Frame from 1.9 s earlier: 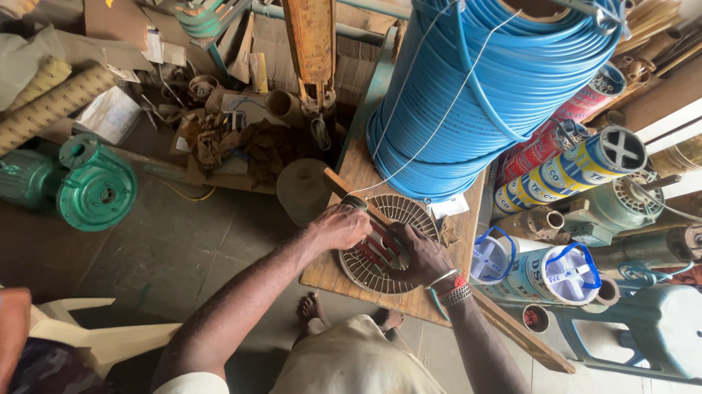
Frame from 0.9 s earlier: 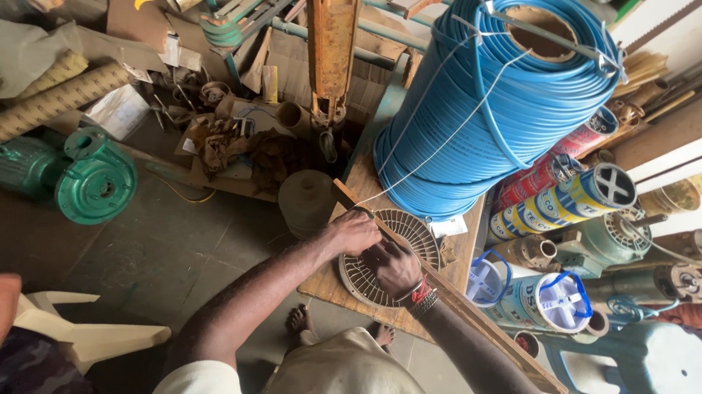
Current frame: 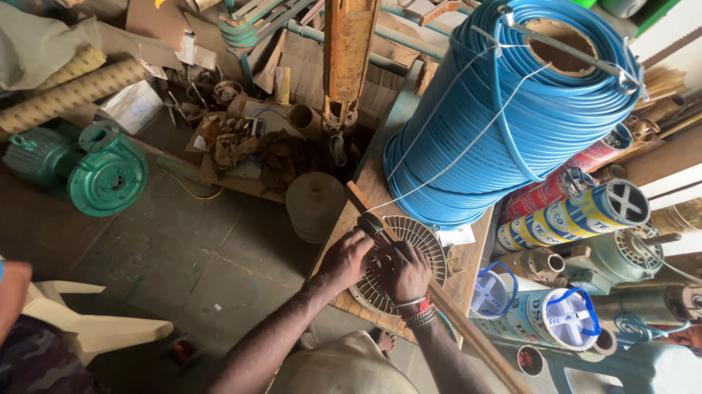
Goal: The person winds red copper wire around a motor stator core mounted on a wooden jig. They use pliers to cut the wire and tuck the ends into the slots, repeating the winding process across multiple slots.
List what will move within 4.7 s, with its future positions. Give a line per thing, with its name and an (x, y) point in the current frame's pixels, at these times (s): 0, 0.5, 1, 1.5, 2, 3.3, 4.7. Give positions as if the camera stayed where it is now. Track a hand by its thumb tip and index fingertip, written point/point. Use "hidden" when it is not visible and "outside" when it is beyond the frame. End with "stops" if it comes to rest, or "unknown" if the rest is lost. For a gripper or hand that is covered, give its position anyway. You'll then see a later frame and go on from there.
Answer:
wooden winding jig with green formers and red wire coils: (404, 254) (397, 245) (397, 244) (398, 241) stops
left hand: (364, 257)/(374, 237) (372, 252)/(368, 249) (376, 247)/(368, 239) (373, 255)/(373, 253) (369, 252)/(368, 250) (382, 249)/(384, 253) (369, 251)/(370, 244)
right hand: (377, 259)/(383, 254) (381, 257)/(383, 251) (387, 260)/(384, 253) (390, 251)/(388, 246) (381, 263)/(379, 235) (395, 256)/(391, 248) (377, 263)/(381, 240)

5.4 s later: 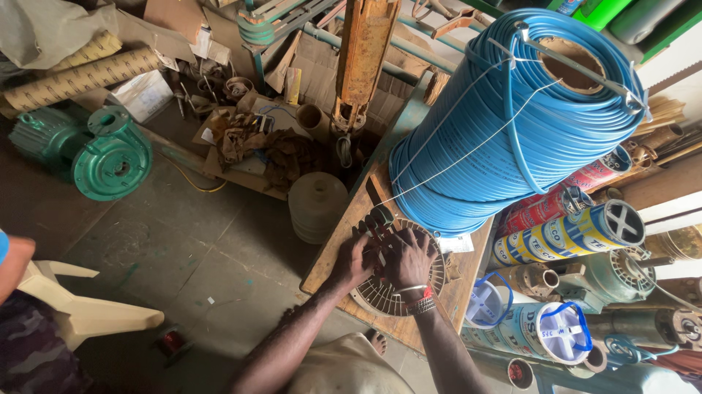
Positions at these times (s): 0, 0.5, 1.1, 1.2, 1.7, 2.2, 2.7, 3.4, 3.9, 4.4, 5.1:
wooden winding jig with green formers and red wire coils: (397, 241) (398, 242) (399, 241) (399, 240) (399, 240) (401, 243) (416, 271) (414, 269) (412, 268) (415, 268) (406, 259)
pliers with teal handles: hidden hidden hidden hidden hidden hidden (431, 333) hidden hidden (472, 286) (422, 280)
left hand: (375, 250)/(377, 241) (380, 249)/(380, 244) (378, 251)/(381, 250) (377, 251)/(381, 248) (380, 249)/(380, 247) (386, 257)/(380, 224) (385, 258)/(392, 254) (382, 258)/(387, 255) (381, 257)/(382, 247) (384, 256)/(385, 252) (383, 257)/(387, 252)
right hand: (381, 261)/(392, 228) (392, 250)/(394, 243) (383, 253)/(387, 245) (383, 255)/(386, 245) (393, 250)/(395, 249) (392, 257)/(397, 247) (436, 284)/(438, 280) (429, 325)/(440, 317) (431, 327)/(438, 326) (461, 303)/(458, 306) (422, 315)/(413, 301)

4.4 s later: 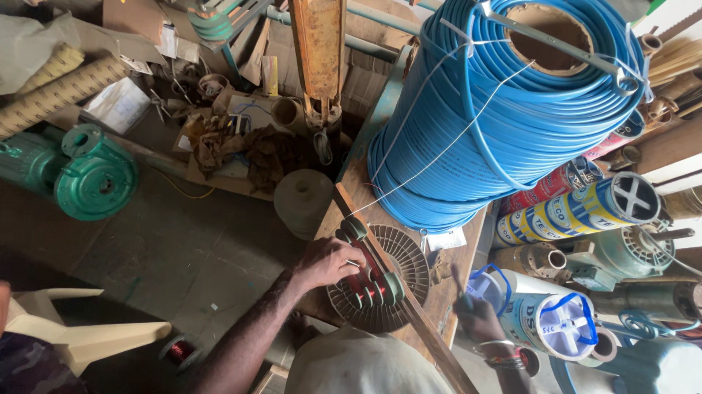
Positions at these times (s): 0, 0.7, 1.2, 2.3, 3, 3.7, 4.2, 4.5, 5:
pliers with teal handles: (461, 289) (397, 297) (371, 308) (359, 300) (353, 296) (437, 267) (433, 272) (435, 291) (435, 291)
left hand: (358, 270)/(360, 265) (358, 271)/(362, 265) (357, 265)/(356, 262) (342, 259)/(339, 256) (345, 258)/(340, 254) (348, 253)/(343, 247) (353, 245)/(359, 236) (349, 244)/(353, 240) (339, 240)/(341, 232)
right hand: (452, 306)/(450, 308) (402, 332)/(392, 317) (381, 340)/(363, 313) (379, 331)/(351, 299) (370, 325)/(347, 296) (442, 299)/(435, 284) (433, 280)/(434, 280) (415, 312)/(426, 321) (382, 294)/(392, 274)

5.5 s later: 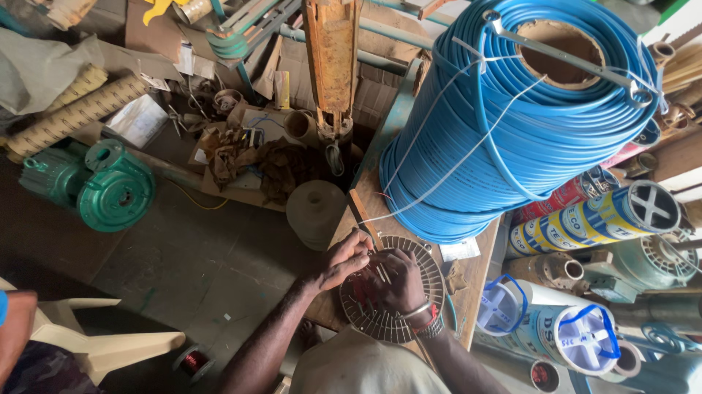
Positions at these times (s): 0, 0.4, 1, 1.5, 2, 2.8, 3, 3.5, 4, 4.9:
right hand: (367, 272)/(372, 260) (383, 265)/(385, 263) (375, 271)/(376, 257) (391, 259)/(390, 249) (400, 258)/(404, 245) (375, 284)/(383, 282) (375, 284)/(381, 283) (370, 286)/(373, 273) (373, 283)/(376, 277) (369, 287)/(379, 278)

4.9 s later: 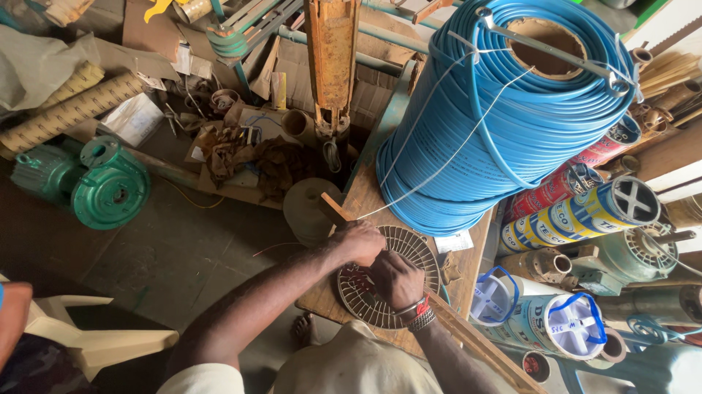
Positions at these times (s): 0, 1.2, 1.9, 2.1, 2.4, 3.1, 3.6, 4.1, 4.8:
wooden winding jig with green formers and red wire coils: (395, 267) (385, 260) (384, 261) (382, 260) (384, 262) stops
left hand: (361, 253)/(361, 251) (368, 255)/(360, 247) (365, 256)/(362, 251) (364, 255)/(359, 250) (365, 258)/(361, 255) (377, 241)/(369, 240) (377, 247)/(372, 246) (372, 247)/(369, 246) (371, 248)/(368, 246)
right hand: (368, 273)/(378, 265) (381, 248)/(382, 246) (378, 274)/(372, 245) (379, 268)/(373, 247) (380, 256)/(382, 250) (392, 257)/(388, 249) (387, 244)/(387, 240) (384, 251)/(381, 241) (383, 245)/(382, 242)

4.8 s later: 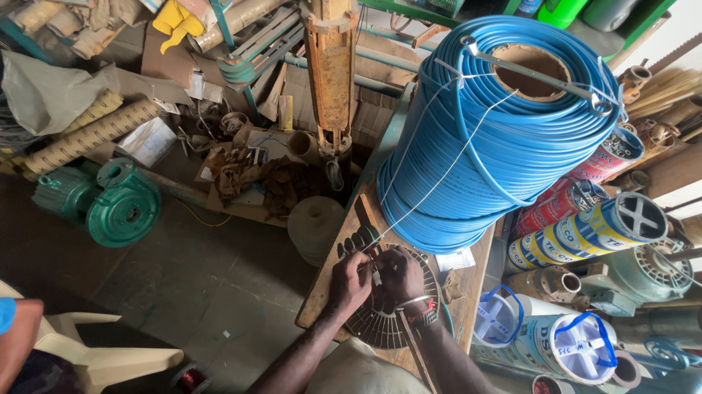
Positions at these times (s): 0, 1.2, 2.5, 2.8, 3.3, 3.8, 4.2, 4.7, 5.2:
wooden winding jig with green formers and red wire coils: (386, 280) (389, 284) (403, 294) (401, 289) (404, 285) (402, 282) (404, 283) (402, 288) (406, 291)
pliers with teal handles: (448, 315) hidden hidden (444, 299) (417, 308) (392, 296) (392, 291) (444, 300) (440, 306)
left hand: (369, 265)/(366, 264) (373, 269)/(363, 267) (378, 269)/(387, 263) (375, 264)/(396, 268) (389, 262)/(390, 260) (386, 255)/(383, 253) (386, 256)/(383, 252) (386, 240)/(382, 242) (384, 223)/(380, 226)
right hand: (381, 262)/(381, 260) (395, 263)/(395, 260) (423, 315)/(431, 282) (438, 319)/(438, 315) (423, 342)/(407, 314) (410, 320)/(379, 289) (408, 318)/(381, 290) (439, 320)/(439, 294) (431, 325)/(434, 320)

